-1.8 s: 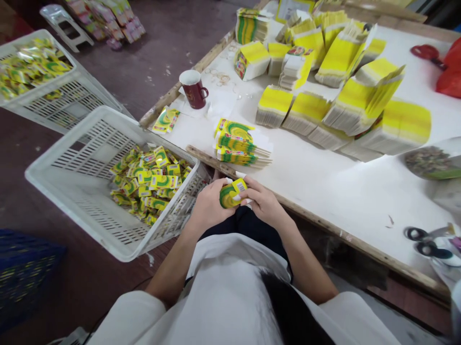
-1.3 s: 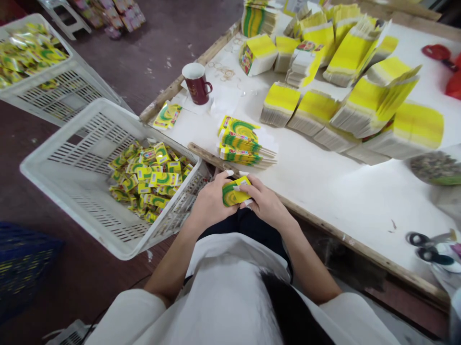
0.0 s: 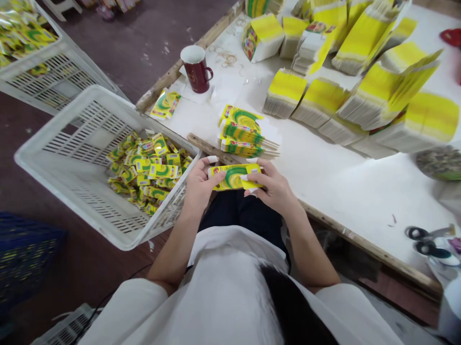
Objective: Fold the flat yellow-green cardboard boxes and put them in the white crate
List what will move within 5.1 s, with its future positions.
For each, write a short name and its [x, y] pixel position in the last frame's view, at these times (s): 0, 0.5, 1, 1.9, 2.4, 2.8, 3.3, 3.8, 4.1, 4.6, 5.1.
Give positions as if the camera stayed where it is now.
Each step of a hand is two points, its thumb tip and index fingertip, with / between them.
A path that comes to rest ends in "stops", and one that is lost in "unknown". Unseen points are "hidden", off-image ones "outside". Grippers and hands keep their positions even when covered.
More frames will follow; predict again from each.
yellow-green cardboard box: [242, 120] [242, 120] [242, 119] [201, 174] [222, 173] [225, 198] [221, 178] [234, 195] [238, 190] [235, 189] [232, 187]
left hand: [229, 172]/[217, 160] [229, 179]/[223, 170] unknown
right hand: [244, 188]/[243, 179] [242, 188]/[250, 161] [262, 134]/[264, 126] [215, 196]/[222, 185] [235, 181]/[238, 179] [240, 191]/[230, 197] [240, 194]/[240, 179] [244, 177]/[230, 185] [248, 188]/[229, 176] [237, 196]/[229, 178] [244, 190]/[232, 187]

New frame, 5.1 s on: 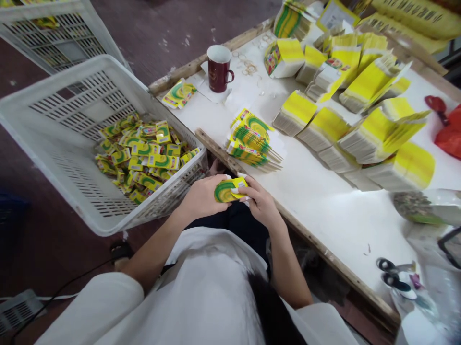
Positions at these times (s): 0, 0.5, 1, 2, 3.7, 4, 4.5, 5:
yellow-green cardboard box: [230, 190] [235, 186] [232, 185] [184, 157] hidden hidden hidden hidden
yellow-green cardboard box: [254, 126] [254, 126] [254, 126] [256, 128] [272, 120] [226, 167] [204, 200] [223, 200]
left hand: [228, 202]/[230, 181] [232, 198]/[222, 171] [227, 183]/[220, 172] [185, 166]/[182, 159] [168, 176]/[166, 170] [196, 202]/[215, 152] [194, 189]/[215, 196] [208, 191]/[226, 182]
right hand: [243, 196]/[231, 190] [245, 196]/[240, 187] [241, 196]/[242, 183] [261, 142]/[268, 140] [270, 150]/[291, 149] [236, 184]/[245, 180] [215, 218]/[220, 215] [232, 210]/[235, 199]

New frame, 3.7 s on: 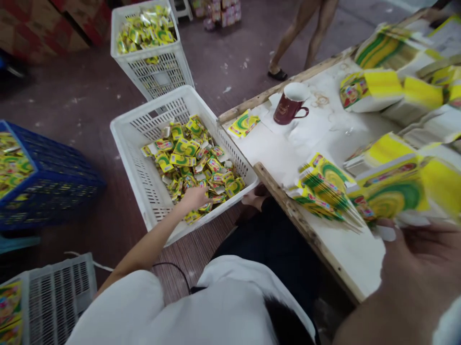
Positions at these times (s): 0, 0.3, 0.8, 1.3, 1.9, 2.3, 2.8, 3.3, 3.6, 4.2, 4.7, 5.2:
yellow-green cardboard box: [389, 192] [305, 230] [281, 275] [300, 276] [296, 260] [286, 263] [284, 258] [284, 264] [290, 273] [289, 260] [291, 254] [293, 249]
left hand: [218, 198]/[216, 190] [281, 279]/[295, 208] [278, 260]/[290, 264] [287, 260]/[298, 242] [277, 243]/[276, 220] [282, 274]/[287, 238] [282, 264]/[277, 224] [283, 266]/[276, 232] [281, 270]/[285, 245] [280, 263]/[282, 235] [276, 247]/[283, 235] [278, 240]/[287, 231]
right hand: [369, 220]/[402, 225] [310, 248]/[321, 244] [280, 283]/[286, 280] [300, 278]/[302, 262] [319, 273]/[306, 259] [292, 273]/[278, 266] [301, 259]/[308, 252] [322, 279]/[284, 246] [299, 262]/[278, 234] [302, 249]/[283, 242] [312, 253]/[304, 245] [311, 255]/[303, 253]

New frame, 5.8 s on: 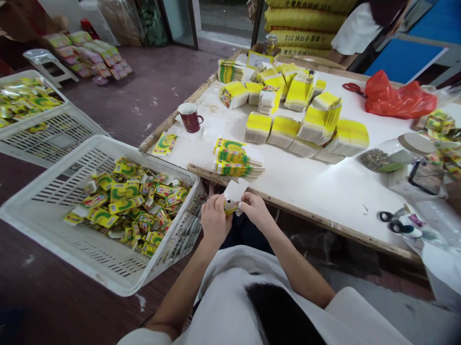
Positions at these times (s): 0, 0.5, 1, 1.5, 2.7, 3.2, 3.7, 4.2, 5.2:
yellow-green cardboard box: [231, 203] [229, 205] [235, 209] [232, 203] [168, 187] hidden hidden hidden hidden
yellow-green cardboard box: hidden hidden hidden hidden [232, 147] [229, 148] [229, 155] [232, 157] [194, 200]
left hand: [228, 207]/[226, 197] [230, 206]/[223, 198] [235, 215]/[231, 200] [231, 215]/[226, 197] [186, 201]/[161, 191] [216, 206]/[212, 198] [213, 208]/[211, 202] [217, 212]/[217, 206] [190, 198]/[200, 184]
right hand: [238, 205]/[241, 205] [240, 205]/[240, 204] [234, 203]/[225, 199] [239, 205]/[231, 190] [246, 156]/[245, 151] [237, 156]/[239, 139] [237, 171]/[226, 148] [244, 165]/[243, 151] [213, 214]/[214, 208]

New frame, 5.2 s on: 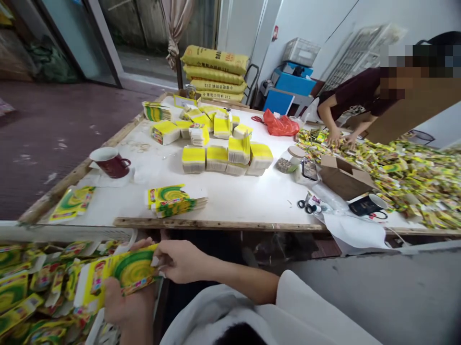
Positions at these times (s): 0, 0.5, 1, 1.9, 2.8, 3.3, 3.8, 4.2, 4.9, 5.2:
yellow-green cardboard box: [121, 273] [131, 270] [141, 272] [168, 267] [156, 262] [167, 265] [163, 260] [161, 268] [167, 261] [59, 287]
left hand: [111, 276]/[129, 247] [114, 275]/[137, 265] unknown
right hand: [157, 277]/[155, 268] [153, 289]/[151, 261] [172, 254]/[162, 258] [160, 255]/[158, 260] [171, 255]/[170, 252] [162, 254]/[159, 255] [170, 257]/[150, 246] [177, 265]/[167, 268] [172, 275]/[163, 250] [185, 203]/[184, 197]

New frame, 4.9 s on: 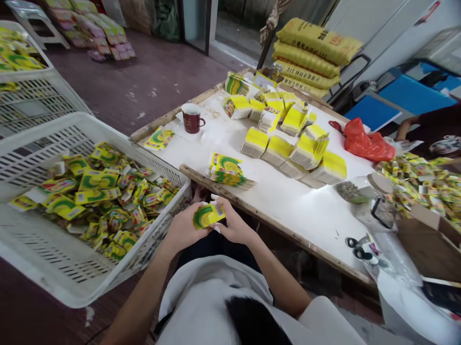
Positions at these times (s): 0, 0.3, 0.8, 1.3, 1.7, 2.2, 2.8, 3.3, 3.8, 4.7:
yellow-green cardboard box: [209, 215] [144, 189] [137, 189] stops
yellow-green cardboard box: [226, 163] [227, 164] [227, 166] [194, 209] [204, 216] [207, 215] [220, 223] [223, 219] [218, 218] [218, 225]
left hand: [212, 226]/[207, 207] [175, 200]/[138, 189] [204, 214]/[199, 196] [188, 208]/[195, 202] [181, 202]/[190, 194] [217, 221]/[205, 201] [226, 231]/[216, 209] [225, 231]/[221, 211] unknown
right hand: [212, 227]/[211, 205] [240, 177]/[240, 172] [232, 183]/[237, 177] [202, 225]/[208, 213] [227, 211]/[217, 215] [222, 223]/[213, 215] [225, 202]/[215, 214] [224, 207]/[216, 203] [225, 220]/[214, 204] [224, 230]/[215, 227]

